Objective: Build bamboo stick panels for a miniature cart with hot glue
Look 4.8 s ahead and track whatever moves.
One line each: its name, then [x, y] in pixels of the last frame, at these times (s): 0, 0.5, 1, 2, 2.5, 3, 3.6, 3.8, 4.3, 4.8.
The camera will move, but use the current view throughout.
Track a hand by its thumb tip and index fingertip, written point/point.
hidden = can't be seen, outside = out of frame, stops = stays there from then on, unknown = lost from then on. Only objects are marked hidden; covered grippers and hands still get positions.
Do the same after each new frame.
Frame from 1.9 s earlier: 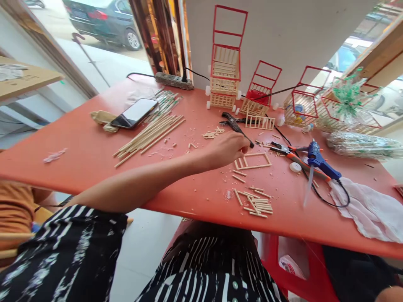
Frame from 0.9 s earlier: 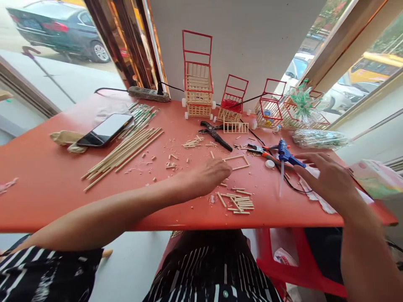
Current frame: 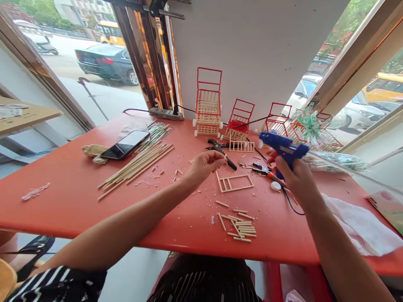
blue hot glue gun: [283, 149] [257, 166] [255, 167] [258, 165] hidden hidden [251, 173] stops
short bamboo stick: [225, 157] [223, 160] [224, 161] [223, 160] [215, 154] [217, 158] stops
left hand: [233, 161]/[225, 161] [227, 164]/[221, 164] [225, 165]/[222, 165] [227, 164]/[222, 164] [220, 155]/[215, 156] [221, 156]/[216, 159] stops
right hand: [275, 154]/[270, 158] [252, 174]/[250, 185] [250, 177]/[253, 189] [254, 174]/[256, 188] unknown

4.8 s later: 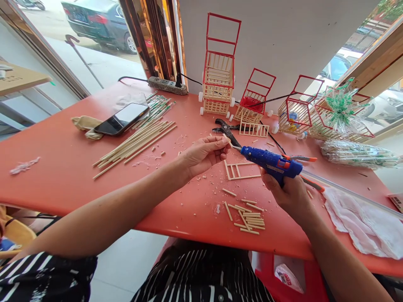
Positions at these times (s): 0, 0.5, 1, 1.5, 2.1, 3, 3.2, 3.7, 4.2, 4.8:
blue hot glue gun: [274, 164] [277, 162] [279, 161] [328, 166] [318, 169] stops
short bamboo stick: [228, 141] [228, 141] [228, 142] [234, 150] [241, 164] [243, 168] [246, 166] [266, 161] stops
left hand: [233, 141]/[227, 143] [233, 141]/[227, 143] [237, 143]/[225, 146] [244, 153]/[230, 155] [252, 169]/[237, 169] [255, 172]/[237, 179] [253, 168]/[240, 172] [239, 162]/[247, 157] [245, 164]/[248, 164] [222, 155]/[226, 152]
right hand: [261, 173]/[263, 178] [263, 172]/[264, 177] [275, 169]/[274, 153] [321, 170]/[325, 162] [324, 168]/[325, 159] [239, 169]/[243, 170] [243, 166]/[247, 167] [264, 161]/[267, 165] [268, 162]/[269, 165] [270, 158]/[270, 162]

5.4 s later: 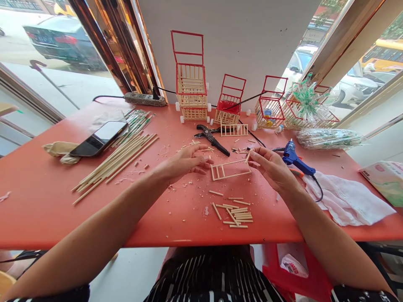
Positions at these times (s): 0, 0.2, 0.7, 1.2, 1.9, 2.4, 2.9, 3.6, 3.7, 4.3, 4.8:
short bamboo stick: [247, 157] [245, 158] [243, 165] [253, 164] [247, 158] [240, 162] [236, 163] [234, 166] stops
partly built ladder-like bamboo panel: [230, 169] [231, 169] [229, 166] [235, 163] [230, 160] [232, 163] stops
left hand: [212, 158]/[210, 149] [211, 158]/[209, 149] [207, 158]/[207, 151] [218, 161]/[214, 158] [222, 158]/[213, 159] [228, 160]/[217, 165] [227, 162]/[218, 166] [223, 165]/[220, 168] stops
right hand: [247, 152]/[250, 156] [243, 155]/[246, 160] [243, 163]/[246, 164] [253, 159]/[254, 162] [246, 153]/[250, 157] [240, 159]/[242, 163] [236, 160]/[238, 165] [234, 162]/[236, 167] stops

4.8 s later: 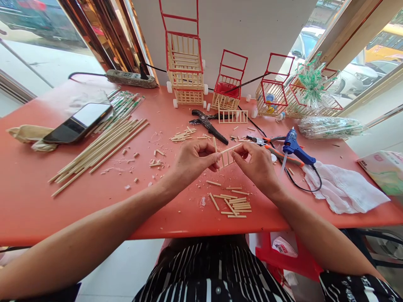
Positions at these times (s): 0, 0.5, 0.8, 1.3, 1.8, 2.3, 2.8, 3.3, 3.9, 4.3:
short bamboo stick: [232, 155] [232, 156] [231, 156] [230, 156] [230, 156] [230, 156] [229, 152] [227, 152] [229, 152] [224, 156]
left hand: [224, 155]/[219, 159] [224, 156]/[218, 160] [223, 154]/[217, 159] [223, 155]/[217, 160] [222, 155]/[216, 159] [222, 155]/[216, 159] [219, 151]/[212, 155] [218, 150]/[208, 151] [216, 143]/[208, 133] [218, 146]/[220, 145]
right hand: [233, 152]/[235, 158] [232, 153]/[232, 158] [231, 154]/[231, 158] [231, 155]/[231, 160] [230, 156]/[233, 164] [231, 156]/[233, 164] [235, 154]/[234, 159] [245, 137]/[245, 146] [246, 137]/[242, 147] [241, 140]/[239, 151]

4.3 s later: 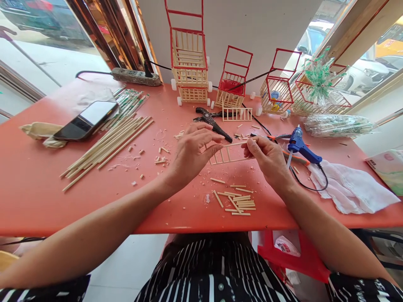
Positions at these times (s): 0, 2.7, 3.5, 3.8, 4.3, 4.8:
short bamboo stick: [228, 154] [231, 144] [231, 151] [231, 152] [232, 153] [233, 157]
partly built ladder-like bamboo panel: [229, 153] [234, 144] [233, 151] [233, 152] [233, 152] [235, 157]
left hand: [222, 144]/[224, 143] [223, 142]/[215, 149] [219, 149]/[216, 157] [220, 150]/[217, 159] [221, 151]/[217, 160] [224, 153]/[218, 161]

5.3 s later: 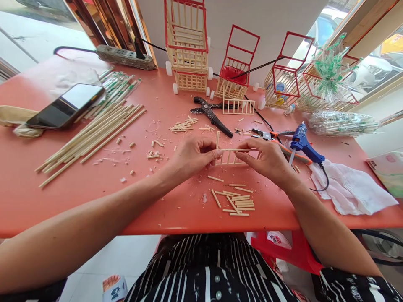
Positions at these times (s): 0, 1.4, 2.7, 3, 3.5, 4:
short bamboo stick: [235, 157] [236, 158] [238, 138] [239, 138] stops
partly built ladder-like bamboo panel: [236, 157] [237, 158] [241, 136] [243, 135] [244, 140] [244, 139]
left hand: [225, 152]/[217, 161] [225, 153]/[217, 163] [228, 139]/[218, 148] [232, 140]/[221, 150] [232, 143]/[223, 153] [231, 145]/[221, 153]
right hand: [237, 153]/[236, 155] [236, 153]/[235, 156] [238, 141]/[244, 146] [238, 140]/[242, 145] [239, 140]/[242, 150] [242, 137]/[242, 150]

